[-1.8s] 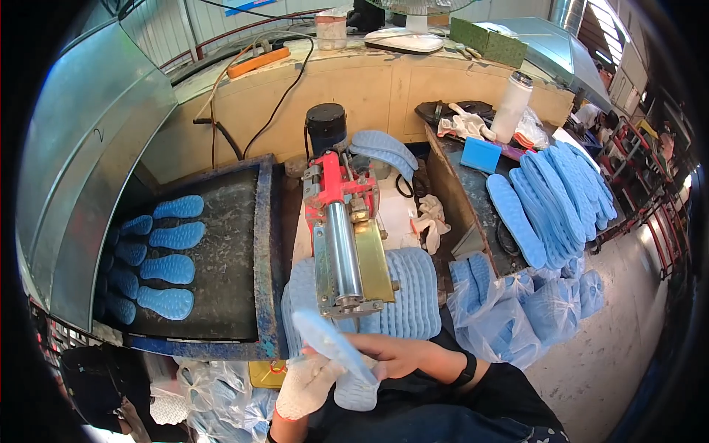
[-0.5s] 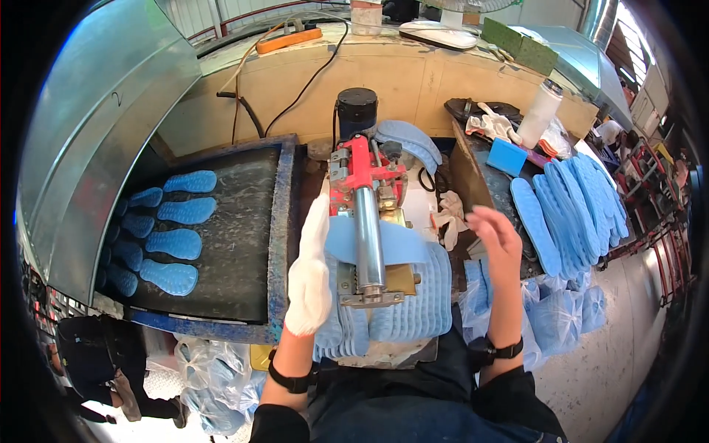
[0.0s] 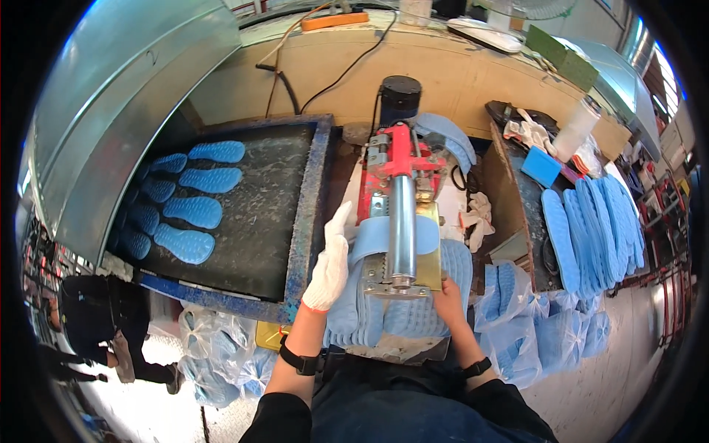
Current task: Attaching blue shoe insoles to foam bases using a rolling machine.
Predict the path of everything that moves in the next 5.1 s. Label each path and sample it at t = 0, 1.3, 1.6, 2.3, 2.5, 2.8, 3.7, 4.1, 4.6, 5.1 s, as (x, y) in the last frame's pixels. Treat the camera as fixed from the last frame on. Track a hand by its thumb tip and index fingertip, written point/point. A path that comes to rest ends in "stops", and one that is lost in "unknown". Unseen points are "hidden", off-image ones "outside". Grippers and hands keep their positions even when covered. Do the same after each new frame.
blue textured insole: (382, 235) (252, 254) stops
blue textured insole: hidden hidden (411, 299) (429, 237) (419, 235) (416, 233) (348, 288) (274, 218) (260, 216) (241, 215)
left hand: (342, 236)/(345, 207) (228, 247)/(239, 232) (205, 270)/(203, 264) (287, 277)/(293, 236) (314, 239)/(323, 181) (359, 225)/(356, 188) (308, 264)/(333, 256) (236, 204)/(263, 194) (241, 218)/(232, 210) (263, 275)/(253, 252)
right hand: (433, 278)/(428, 274) (381, 290)/(391, 275) (405, 281)/(412, 267) (447, 255)/(446, 230) (470, 262)/(475, 253) (426, 285)/(427, 283) (413, 293)/(415, 274) (409, 285)/(412, 269) (416, 284)/(419, 273) (470, 267)/(473, 244)

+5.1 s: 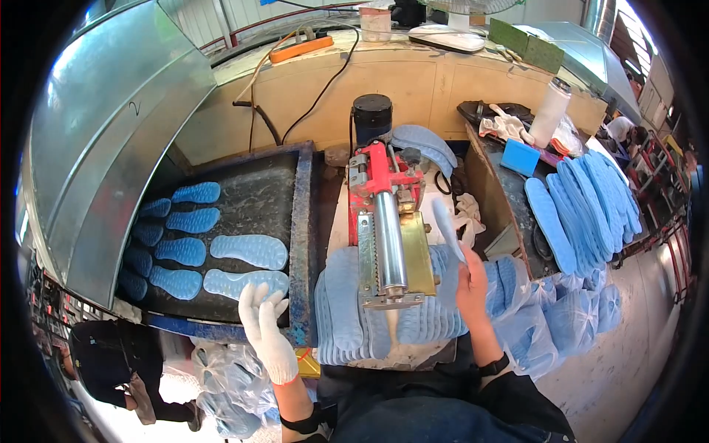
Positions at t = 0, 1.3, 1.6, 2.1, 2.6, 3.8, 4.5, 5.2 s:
blue textured insole: (448, 230) (365, 250) (346, 300) (262, 211) (234, 218) stops
blue textured insole: hidden hidden hidden hidden (447, 247) (380, 249) (334, 316) (243, 193)
left hand: (264, 305)/(251, 285) (328, 264)/(332, 242) (306, 287)/(333, 277) (229, 213)/(248, 201) (231, 230)/(243, 218) (343, 255)/(338, 227) (305, 287)/(331, 282) (239, 192)/(253, 198)
right hand: (463, 267)/(460, 245) (433, 282)/(432, 273) (388, 313)/(385, 296) (391, 312)/(395, 303) (439, 287)/(440, 268) (425, 287)/(424, 280) (424, 287)/(429, 274) (425, 286)/(428, 274)

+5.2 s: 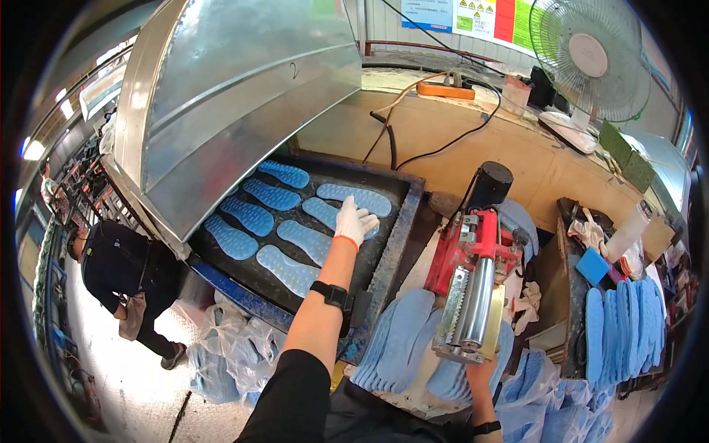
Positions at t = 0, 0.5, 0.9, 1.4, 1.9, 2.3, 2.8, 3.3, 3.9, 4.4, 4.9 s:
left hand: (350, 195)/(355, 206) (413, 279)/(399, 289) (388, 282)/(384, 265) (387, 282)/(382, 291) (389, 287)/(387, 261) (389, 288)/(387, 265) (397, 286)/(394, 284) (392, 287)/(389, 284) (386, 285)/(389, 267) stops

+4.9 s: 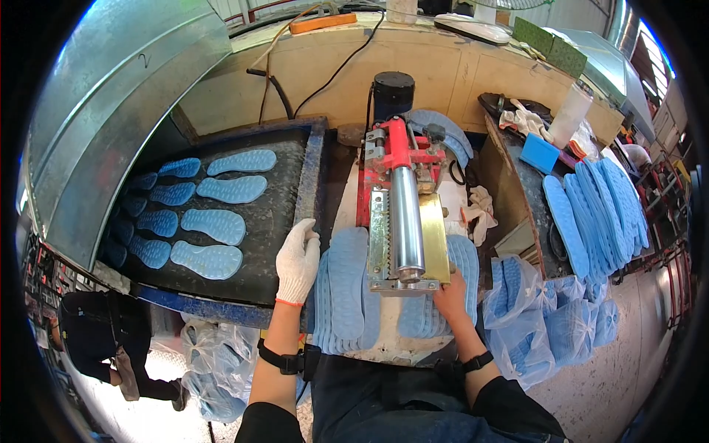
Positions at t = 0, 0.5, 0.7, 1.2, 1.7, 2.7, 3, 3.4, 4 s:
blue textured insole: hidden hidden hidden (423, 301) (443, 339) (447, 314) (469, 262) (469, 257) (471, 256)
right hand: (433, 277)/(434, 270) (432, 277)/(435, 271) (431, 277)/(435, 271) (425, 270)/(431, 262) (442, 322)/(428, 289) (455, 301)/(446, 278) (446, 277)/(453, 264) stops

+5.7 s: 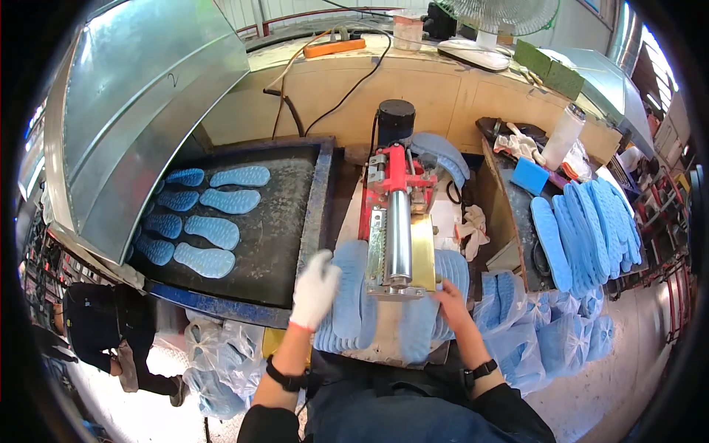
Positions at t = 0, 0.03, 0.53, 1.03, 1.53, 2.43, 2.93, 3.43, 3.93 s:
blue textured insole: (419, 319) (418, 327) (352, 257) (360, 283) (332, 321) (447, 244) (415, 248) (378, 252) (350, 292)
left hand: (333, 270)/(326, 254) (340, 280)/(332, 262) (345, 251)/(344, 228) (359, 252)/(372, 218) (333, 298)/(355, 269) (311, 302)/(310, 275) (284, 284)/(301, 253) (344, 239)/(347, 219) (314, 277)/(343, 273)
right hand: (429, 291)/(427, 284) (424, 295)/(421, 287) (418, 295)/(416, 296) (416, 299)/(420, 297) (414, 302)/(416, 297) (468, 266)/(454, 244) (481, 265)/(485, 249) (419, 291)/(422, 291) (424, 292)/(421, 287)

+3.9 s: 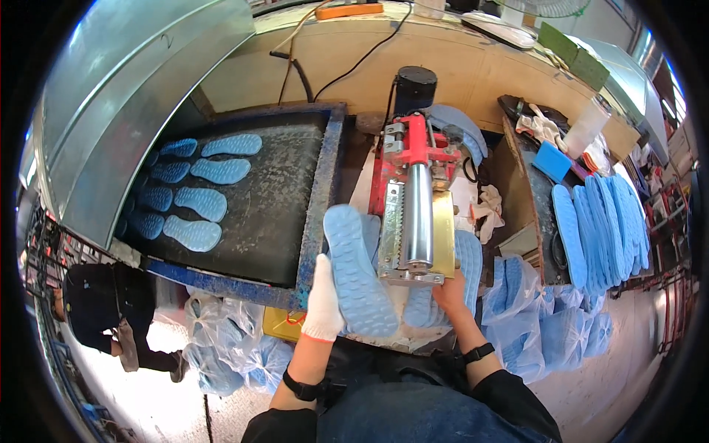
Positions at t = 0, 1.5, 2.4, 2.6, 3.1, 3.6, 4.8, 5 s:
blue textured insole: (358, 272) (266, 241) (252, 236) stops
blue textured insole: hidden (377, 276) (443, 221) (436, 219) (398, 217) (352, 292) (260, 199) (260, 199)
blue textured insole: hidden hidden hidden hidden hidden hidden (432, 296) (471, 232)
left hand: (320, 255)/(351, 251) (279, 281)/(247, 251) (321, 255)/(324, 211) (371, 191)/(368, 160) (357, 220)/(363, 196) (331, 262)/(356, 255) (265, 245)/(276, 233) (281, 265)/(295, 255)
right hand: (434, 275)/(431, 268) (385, 267)/(391, 252) (462, 247)/(461, 223) (476, 255)/(487, 239) (428, 273)/(428, 259) (422, 273)/(429, 261) (441, 268)/(443, 258) (472, 254)/(478, 236)

